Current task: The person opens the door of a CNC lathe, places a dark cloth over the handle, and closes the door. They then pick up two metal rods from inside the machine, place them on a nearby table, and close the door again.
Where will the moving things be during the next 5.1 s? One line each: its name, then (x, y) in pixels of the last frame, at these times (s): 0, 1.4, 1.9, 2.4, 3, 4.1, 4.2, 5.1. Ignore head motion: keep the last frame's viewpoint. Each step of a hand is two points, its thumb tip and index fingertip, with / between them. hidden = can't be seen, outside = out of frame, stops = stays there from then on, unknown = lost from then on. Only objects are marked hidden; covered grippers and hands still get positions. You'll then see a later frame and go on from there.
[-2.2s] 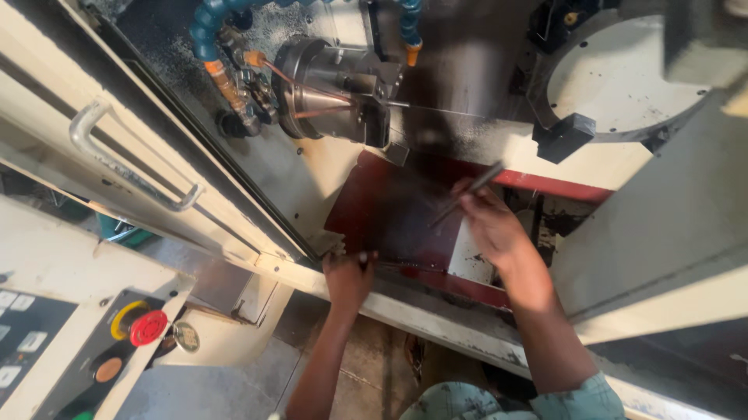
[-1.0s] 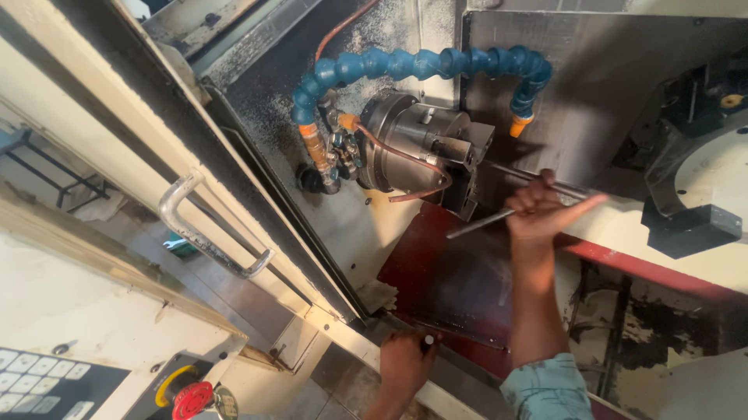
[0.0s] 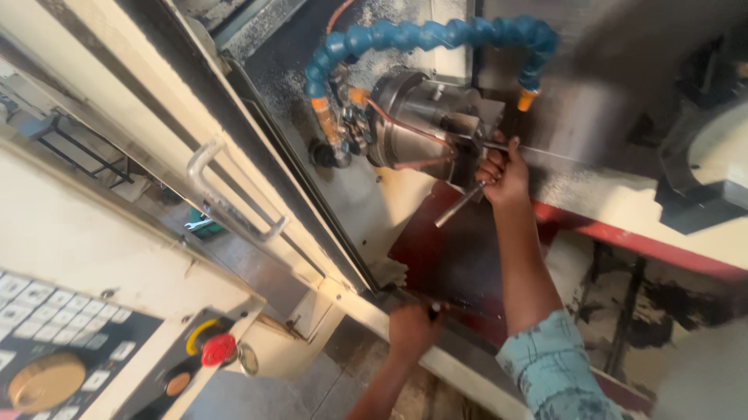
steel rod: (462, 204) outside outside outside outside outside outside hidden
steel rod: (435, 309) outside outside outside outside outside outside outside
left hand: (447, 308)/(438, 307) outside outside outside outside outside outside outside
right hand: (521, 135)/(500, 139) outside outside outside outside outside outside outside

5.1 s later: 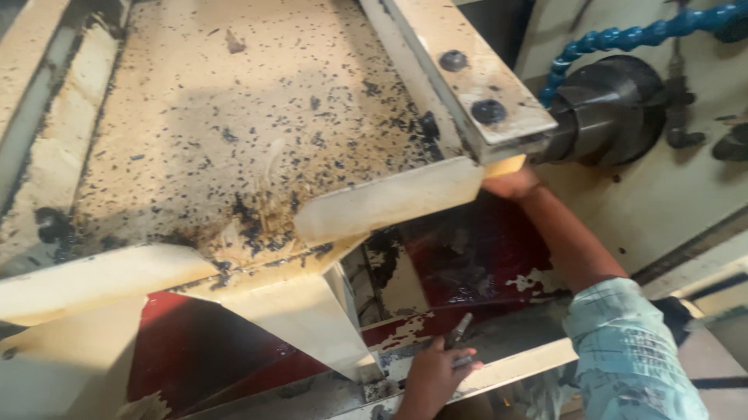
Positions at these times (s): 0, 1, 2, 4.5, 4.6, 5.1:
cream sliding door with windows and steel handle: (719, 280) (719, 280) (719, 280) (349, 324) (355, 319) (401, 332)
steel rod: (458, 331) (462, 332) (451, 337) outside outside outside
steel rod: (463, 362) (463, 360) (449, 372) outside outside outside
left hand: (484, 369)/(472, 354) (483, 366)/(473, 353) (465, 373)/(453, 361) outside outside outside
right hand: (474, 177)/(463, 157) (500, 148)/(496, 129) (531, 243)/(539, 210) (351, 369)/(350, 358) (351, 374)/(351, 363) (366, 407)/(362, 399)

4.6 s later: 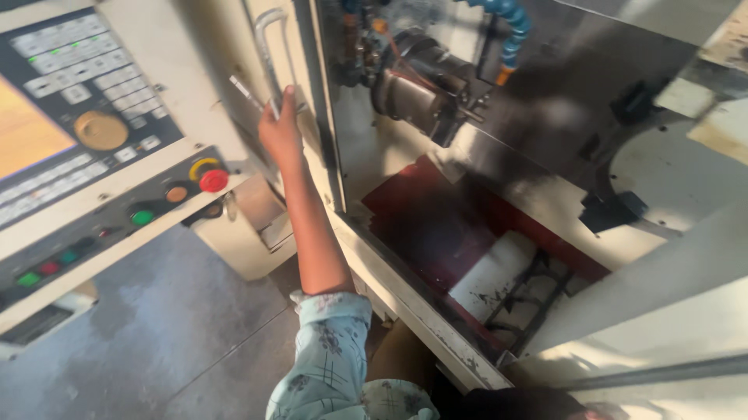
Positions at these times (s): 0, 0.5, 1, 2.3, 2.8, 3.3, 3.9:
cream sliding door with warning label and long handle: (286, 87) (368, 110) (492, 154) (512, 161) stops
cream sliding door with windows and steel handle: (678, 394) outside outside outside stops
steel rod: (248, 93) (402, 160) (575, 301) outside outside outside outside
steel rod: (275, 110) (410, 203) (578, 357) outside outside outside outside
left hand: (287, 85)/(286, 96) (438, 196)/(435, 200) (641, 389)/(616, 356) outside outside outside outside
right hand: (585, 396)/(591, 391) outside outside/(593, 419) outside outside outside outside

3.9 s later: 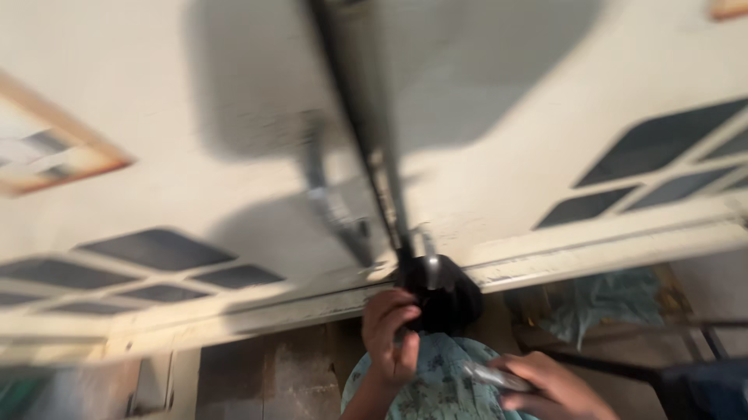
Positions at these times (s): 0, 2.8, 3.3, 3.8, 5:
dark cloth: (442, 292) (433, 297) (432, 299) (458, 290) (420, 284)
steel rod: (497, 376) outside outside outside (478, 341)
steel rod: (493, 381) outside outside outside (457, 347)
small metal snap gauge: hidden hidden outside outside (439, 344)
left hand: (417, 329)/(413, 305) (411, 267)/(404, 256) (411, 277)/(404, 258) (442, 302)/(424, 280) (474, 378)/(447, 322)
right hand: (511, 409)/(495, 378) outside outside outside (465, 357)/(466, 361)

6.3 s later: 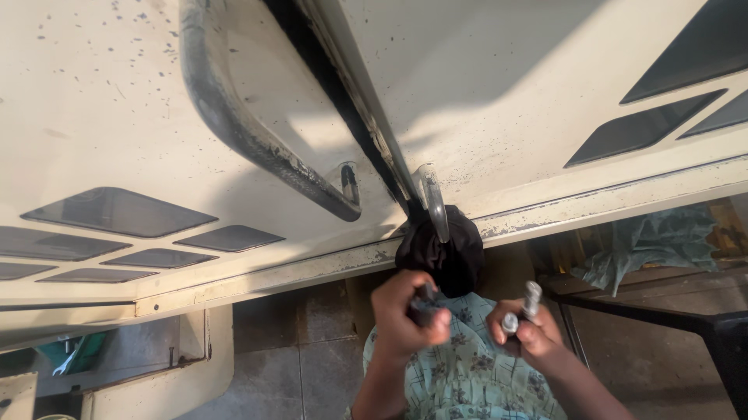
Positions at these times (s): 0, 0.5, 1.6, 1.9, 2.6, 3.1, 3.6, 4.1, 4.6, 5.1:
steel rod: (532, 303) (479, 297) (478, 312) (466, 333) (483, 305) (484, 295) (465, 323) (473, 319) (501, 322) (575, 318)
steel rod: (511, 325) (473, 322) (464, 334) (462, 363) (458, 316) (462, 303) (443, 328) (443, 328) (469, 343) (551, 348)
small metal snap gauge: (423, 308) (442, 324) (432, 329) (439, 318) (435, 309) (427, 315) (423, 331) (426, 329) (447, 346) (410, 320)
left hand: (449, 311)/(432, 288) (471, 324)/(470, 309) (462, 346)/(465, 323) (453, 330)/(459, 314) (403, 290)/(444, 280) (423, 303)/(442, 297) (463, 360)/(429, 315) (463, 352)/(417, 323) (486, 383)/(438, 338) (448, 351)/(412, 321)
right hand: (521, 321)/(496, 334) (495, 316)/(484, 354) (487, 337)/(485, 363) (487, 359)/(484, 385) (476, 324)/(474, 334) (476, 310)/(474, 319) (445, 337)/(461, 331) (453, 334)/(452, 322) (480, 344)/(475, 334) (565, 350)/(528, 345)

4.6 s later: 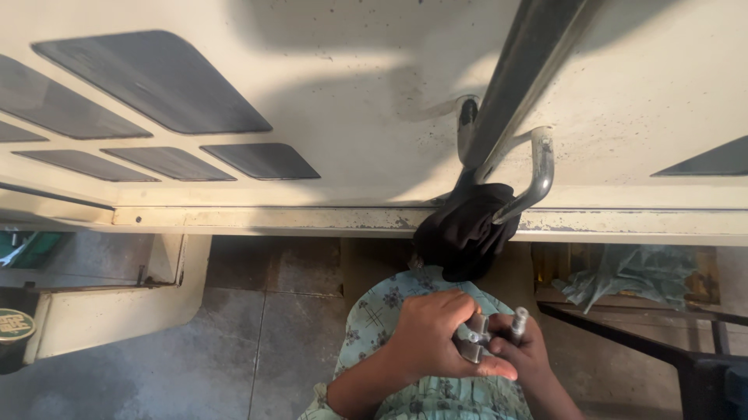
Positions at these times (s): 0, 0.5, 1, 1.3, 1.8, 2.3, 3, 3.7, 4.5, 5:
steel rod: (518, 325) (600, 340) (544, 333) (515, 329) (473, 324) (473, 315) (463, 323) (484, 293) (514, 328) (518, 329)
steel rod: (479, 338) (567, 363) (459, 333) (466, 345) (460, 317) (444, 317) (434, 315) (486, 335) (480, 318) (479, 327)
small metal snap gauge: (471, 337) (433, 302) (456, 332) (460, 346) (452, 312) (429, 268) (428, 267) (441, 330) (448, 336) (416, 322)
left hand: (508, 383)/(460, 326) (471, 342)/(432, 304) (483, 388)/(450, 327) (486, 402)/(461, 336) (491, 356)/(463, 304) (450, 263)/(438, 274) (449, 262)/(437, 269) (482, 327)/(478, 311) (487, 323)/(474, 303) (446, 305)/(451, 303)
right hand: (492, 341)/(485, 331) (586, 369)/(539, 353) (466, 348)/(473, 354) (472, 367)/(475, 360) (465, 348)/(471, 347) (456, 326)/(465, 323) (442, 325)/(459, 313) (506, 319)/(483, 358) (487, 328)/(493, 317) (487, 336)/(489, 327)

